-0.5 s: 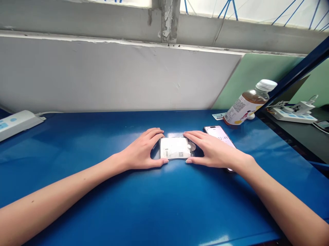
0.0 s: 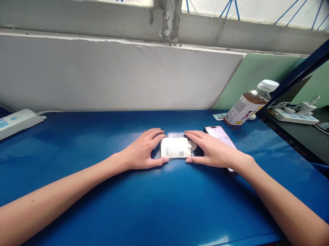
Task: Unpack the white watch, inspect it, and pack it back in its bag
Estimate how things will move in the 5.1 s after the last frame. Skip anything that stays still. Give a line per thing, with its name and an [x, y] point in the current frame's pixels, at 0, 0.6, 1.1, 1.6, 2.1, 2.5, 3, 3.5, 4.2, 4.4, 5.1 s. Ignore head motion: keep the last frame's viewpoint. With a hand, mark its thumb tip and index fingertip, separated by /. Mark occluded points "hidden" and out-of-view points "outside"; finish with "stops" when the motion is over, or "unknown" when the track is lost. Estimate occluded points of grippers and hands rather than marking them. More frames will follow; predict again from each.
clear plastic bag with white label and round tag: [177, 148] [176, 148] [176, 149] [175, 148] [174, 148] [174, 150] [174, 149] [174, 149] [173, 150] [172, 149] [170, 148]
right hand: [187, 162]/[182, 135] [186, 160]/[182, 136] [187, 163]/[182, 136] [184, 158]/[182, 137] [185, 148]/[176, 139] [189, 149]/[176, 138] [189, 149]/[175, 140] [188, 149]/[174, 139] [188, 149]/[173, 140] [188, 148]/[173, 140] [184, 151]/[183, 153]

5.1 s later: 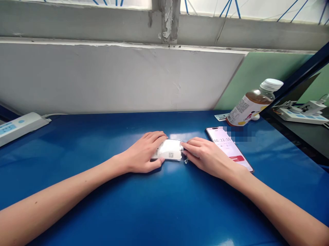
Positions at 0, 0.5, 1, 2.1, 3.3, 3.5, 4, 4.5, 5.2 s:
white wristwatch: hidden hidden hidden hidden [188, 148] [187, 148] [190, 139] [192, 128] [182, 136]
clear plastic bag with white label and round tag: [170, 150] [167, 148] [170, 151] [169, 152] [167, 151] [167, 150] [168, 149] [153, 146] [153, 146]
left hand: [163, 159]/[169, 141] [168, 157]/[168, 141] [171, 159]/[169, 143] [170, 161]/[168, 142] [169, 160]/[168, 142] [169, 160]/[167, 142] [169, 159]/[167, 140] [166, 149]/[162, 125] [170, 146]/[176, 151]
right hand: [185, 153]/[183, 155] [182, 153]/[179, 148] [181, 156]/[179, 152] [182, 156]/[178, 153] [188, 157]/[181, 146] [186, 155]/[179, 146] [194, 144]/[188, 137] [200, 134]/[194, 125] [173, 143]/[175, 143]

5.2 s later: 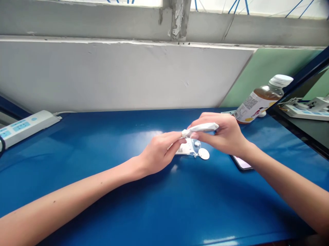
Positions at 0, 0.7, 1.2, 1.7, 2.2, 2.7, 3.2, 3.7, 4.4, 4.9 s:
white wristwatch: [196, 129] [181, 133] [181, 129] [183, 130] [182, 129] [183, 131] [182, 133] [185, 132] [188, 133] [186, 121]
left hand: [184, 140]/[189, 145] [191, 137]/[201, 152] [186, 136]/[194, 150] [191, 140]/[201, 152] [189, 139]/[198, 150] [193, 141]/[196, 148] [194, 138]/[201, 151] [194, 146]/[200, 153] [196, 148]/[203, 155] [193, 142]/[192, 133]
right hand: [190, 135]/[190, 136] [175, 117]/[165, 121] [184, 106]/[166, 115] [178, 116]/[168, 119] [187, 105]/[168, 115] [181, 108]/[172, 113] [177, 116]/[166, 116] [177, 117]/[168, 116] [182, 109]/[174, 108] [186, 103]/[180, 104]

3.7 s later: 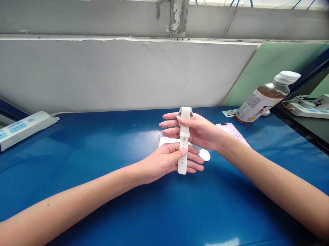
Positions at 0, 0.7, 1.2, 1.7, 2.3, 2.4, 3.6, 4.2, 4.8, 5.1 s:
white wristwatch: [185, 134] [188, 135] [185, 122] [179, 129] [180, 132] [182, 133] [181, 132] [185, 134] [192, 142] [197, 141]
clear plastic bag with white label and round tag: [169, 141] [169, 141] [169, 141] [169, 141] [169, 141] [169, 141] [169, 141] [169, 141] [182, 148] [182, 146]
left hand: [195, 149]/[201, 155] [196, 151]/[203, 158] [193, 145]/[192, 134] [192, 144]/[192, 147] [198, 150]/[202, 152] [198, 149]/[203, 154] [193, 141]/[196, 152] [180, 138]/[186, 136] [184, 156]/[186, 138] [183, 158]/[182, 139]
right hand: [176, 118]/[167, 117] [181, 109]/[172, 109] [185, 102]/[179, 104] [176, 114]/[174, 118] [179, 110]/[167, 120] [181, 107]/[166, 121] [184, 105]/[166, 119] [196, 143]/[190, 128] [201, 152]/[194, 142] [205, 146]/[198, 140]

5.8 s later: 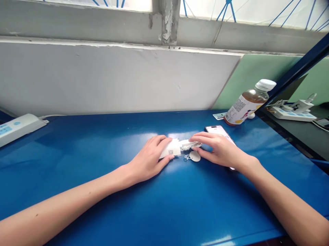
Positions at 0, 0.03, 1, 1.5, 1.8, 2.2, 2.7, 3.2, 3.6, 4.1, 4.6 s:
right hand: [196, 149]/[188, 144] [195, 149]/[187, 144] [193, 151]/[184, 148] [192, 151]/[185, 150] [189, 154]/[181, 150] [191, 153]/[187, 152] [188, 156]/[182, 152] [187, 159]/[178, 151] [187, 160]/[181, 150] [188, 157]/[182, 142] [190, 153]/[185, 144]

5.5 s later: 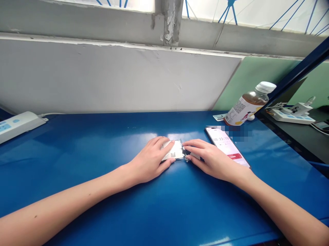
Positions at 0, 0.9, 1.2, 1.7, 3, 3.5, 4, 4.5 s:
white wristwatch: hidden hidden hidden hidden hidden hidden [187, 144] [180, 151]
clear plastic bag with white label and round tag: [175, 150] [176, 152] [176, 152] [176, 152] [176, 153] [179, 157] [183, 148] [179, 156]
left hand: [173, 159]/[176, 144] [175, 166]/[177, 145] [175, 166]/[177, 144] unknown
right hand: [189, 157]/[181, 151] [187, 156]/[180, 152] [187, 158]/[180, 151] [186, 161]/[178, 147] [194, 151]/[180, 145] [193, 151]/[182, 149] [198, 140]/[195, 143] [189, 147]/[183, 141]

